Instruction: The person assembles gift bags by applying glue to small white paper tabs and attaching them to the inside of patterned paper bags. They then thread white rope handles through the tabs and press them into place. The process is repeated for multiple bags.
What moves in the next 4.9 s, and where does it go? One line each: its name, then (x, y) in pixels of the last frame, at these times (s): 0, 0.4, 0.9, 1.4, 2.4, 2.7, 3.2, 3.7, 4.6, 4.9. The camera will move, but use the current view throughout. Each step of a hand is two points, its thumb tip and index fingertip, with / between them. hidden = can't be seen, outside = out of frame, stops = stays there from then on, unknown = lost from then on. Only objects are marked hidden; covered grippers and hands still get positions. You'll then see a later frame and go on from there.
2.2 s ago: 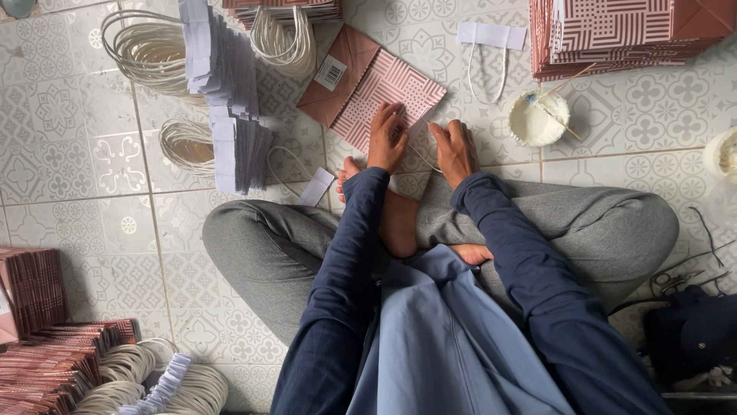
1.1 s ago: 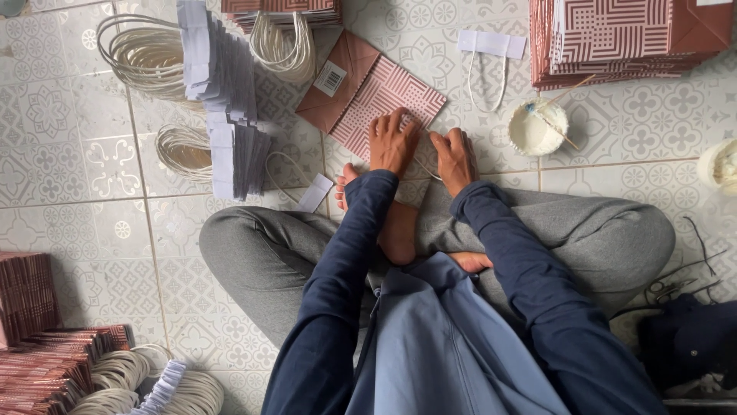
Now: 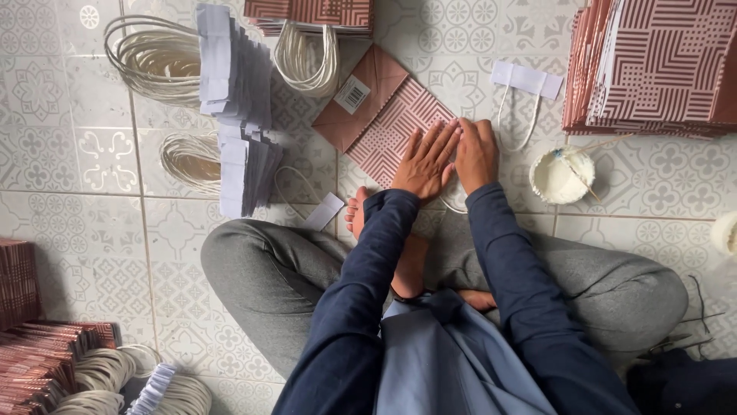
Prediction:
copper patterned paper bag: (386, 116) (387, 119) (390, 125) (393, 140) (392, 115) (393, 114) (402, 117) stops
white rope handle with paper tab: (522, 99) (522, 99) (522, 99) (522, 99) (597, 159) (510, 235) (463, 187) (455, 198) stops
left hand: (455, 165)/(461, 131) (460, 168)/(461, 130) (455, 157)/(455, 127) (392, 206)/(364, 192) (423, 173)/(407, 146) (417, 171)/(419, 149) (417, 172)/(427, 157) (422, 174)/(428, 159) (424, 175)/(426, 164) (425, 176)/(425, 164)
right hand: (464, 135)/(460, 120) (463, 130)/(465, 120) (468, 128)/(474, 124) (409, 224)/(412, 200) (602, 185)/(616, 177) (540, 232)/(534, 217) (489, 181)/(478, 168) (476, 186)/(466, 175) stops

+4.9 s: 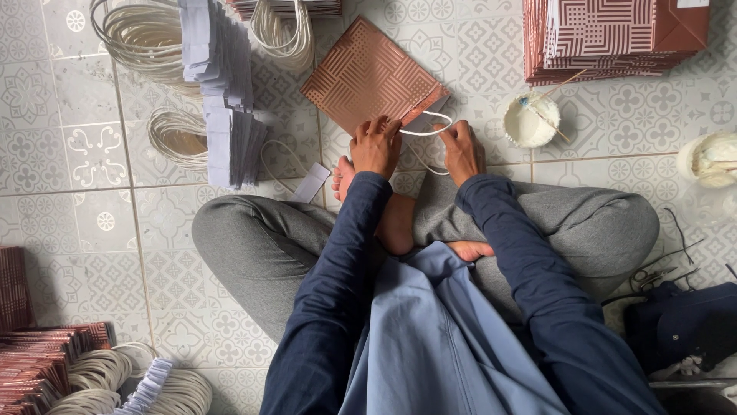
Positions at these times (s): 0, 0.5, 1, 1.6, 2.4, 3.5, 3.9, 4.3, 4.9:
left hand: (399, 137)/(398, 126) (399, 136)/(399, 126) (400, 137)/(399, 126) (402, 142)/(399, 125) (402, 149)/(398, 123) (400, 176)/(393, 155) (399, 171)/(395, 162) (405, 175)/(398, 143) (401, 172)/(388, 151)
right hand: (448, 139)/(436, 130) (448, 139)/(436, 129) (449, 139)/(435, 128) (448, 137)/(436, 131) (382, 97)/(376, 69) (359, 124)/(343, 98) (377, 89)/(366, 78) (381, 100)/(368, 72) (360, 128)/(351, 95)

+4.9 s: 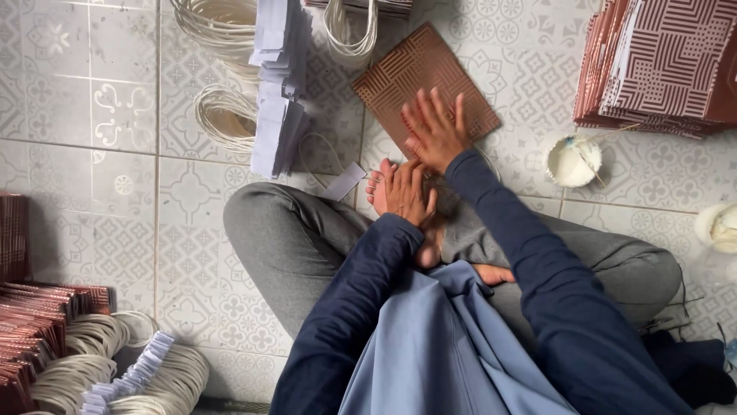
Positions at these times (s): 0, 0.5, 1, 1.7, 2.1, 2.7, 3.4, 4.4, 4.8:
copper patterned paper bag: (426, 95) (421, 97) (433, 106) outside outside outside outside outside outside
left hand: (435, 189)/(426, 167) (439, 172)/(437, 161) (427, 165)/(406, 159) (384, 51)/outside outside outside (217, 123)/(213, 105) (471, 133)/(482, 113) (598, 117)/(638, 78)
right hand: (403, 139)/(401, 104) (405, 144)/(400, 114) (495, 125)/(497, 113) (504, 58)/(527, 13) outside outside outside (650, 116)/(666, 101) (735, 122)/outside

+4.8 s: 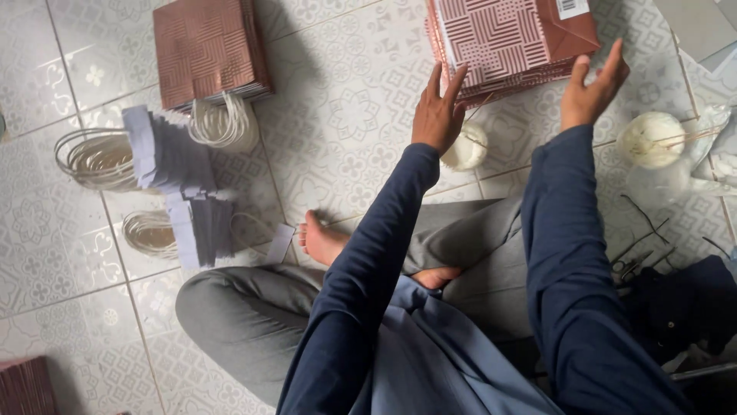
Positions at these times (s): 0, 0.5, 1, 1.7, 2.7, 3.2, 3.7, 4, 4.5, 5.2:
copper patterned paper bag: (516, 28) (523, 25) (486, 39) (310, 143) (312, 164) stops
white rope handle with paper tab: (267, 241) (267, 241) (267, 241) (267, 241) (263, 244) (227, 240) (181, 248) (171, 240) (173, 241) (211, 231)
left hand: (461, 106)/(465, 65) (467, 101)/(467, 70) (358, 93)/(359, 71) (283, 209)/(272, 194) (199, 248)/(197, 245) (195, 243)/(210, 233) (117, 271)/(117, 260) (162, 255)/(164, 259) (176, 257)/(165, 258) (168, 240)/(192, 234)
right hand: (588, 56)/(624, 37) (605, 38)/(615, 25) (525, 68)/(534, 25) (300, 173)/(290, 146) (289, 246)/(286, 232) (242, 209)/(244, 198) (187, 223)/(189, 202) (180, 222)/(175, 205) (180, 227)/(178, 212) (235, 217)/(231, 197)

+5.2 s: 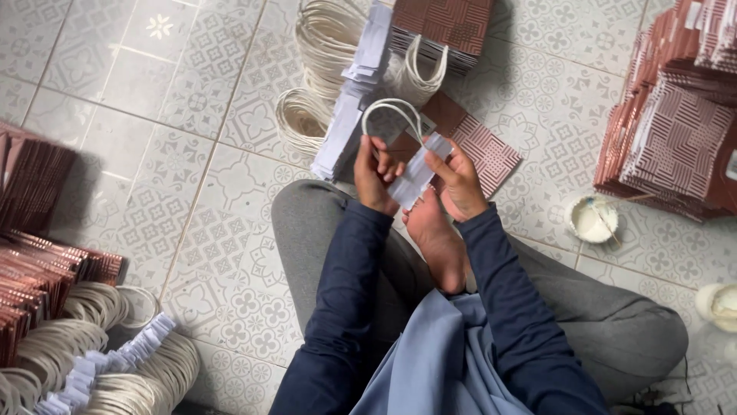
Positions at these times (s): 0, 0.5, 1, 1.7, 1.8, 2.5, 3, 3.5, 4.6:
white rope handle with paper tab: (409, 152) (509, 197) (524, 198) (525, 215) (523, 217) (538, 238) (535, 238) (545, 230) (538, 217)
white rope handle with paper tab: (412, 157) (558, 199) (590, 197) (588, 210) (584, 214) (614, 241) (607, 247) (617, 245) (617, 245)
thin glue brush with blue tip: (606, 224) (606, 224) (606, 224) (606, 224) (606, 224) (602, 222) (617, 212) (608, 219) (568, 211)
left hand: (362, 135)/(384, 144) (466, 171)/(469, 182) (470, 177)/(474, 191) (490, 194)/(483, 214) (489, 198)/(490, 201) (506, 229)/(512, 215) (523, 225)/(528, 220) (536, 226)/(532, 221) (526, 211)/(527, 205)
right hand: (427, 154)/(430, 136) (526, 185)/(531, 182) (544, 183)/(545, 183) (521, 205)/(533, 197) (522, 222)/(549, 185) (619, 247)/(630, 233) (644, 214)/(644, 211) (628, 219)/(628, 217) (609, 215)/(613, 216)

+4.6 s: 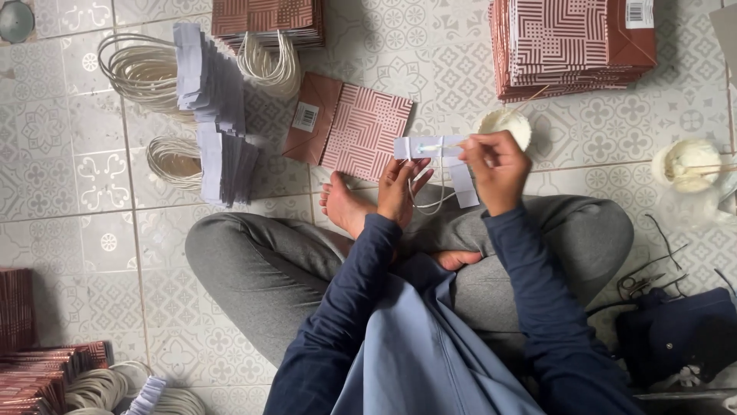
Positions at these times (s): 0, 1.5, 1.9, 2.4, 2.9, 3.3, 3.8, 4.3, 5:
white rope handle with paper tab: (427, 164) (424, 158) (425, 158) (424, 158) (426, 157) (425, 157) (423, 157) (419, 151) (451, 90)
thin glue brush with blue tip: (447, 148) (445, 158) (439, 145) (403, 167) (444, 148) (393, 167) (458, 139) (493, 122) (514, 134)
left hand: (415, 162)/(414, 156) (413, 163)/(407, 146) (411, 161)/(405, 144) (410, 163)/(406, 146) (413, 163)/(409, 147) (410, 163)/(408, 148) (409, 162)/(405, 147) (404, 155)/(403, 145) (445, 128)/(439, 115)
right hand: (467, 141)/(473, 139) (449, 151)/(446, 155) (465, 148)/(465, 153) (419, 173)/(415, 178) (458, 154)/(454, 158) (411, 175)/(409, 180) (486, 146)/(485, 147) (522, 128)/(522, 130) (521, 132)/(522, 129)

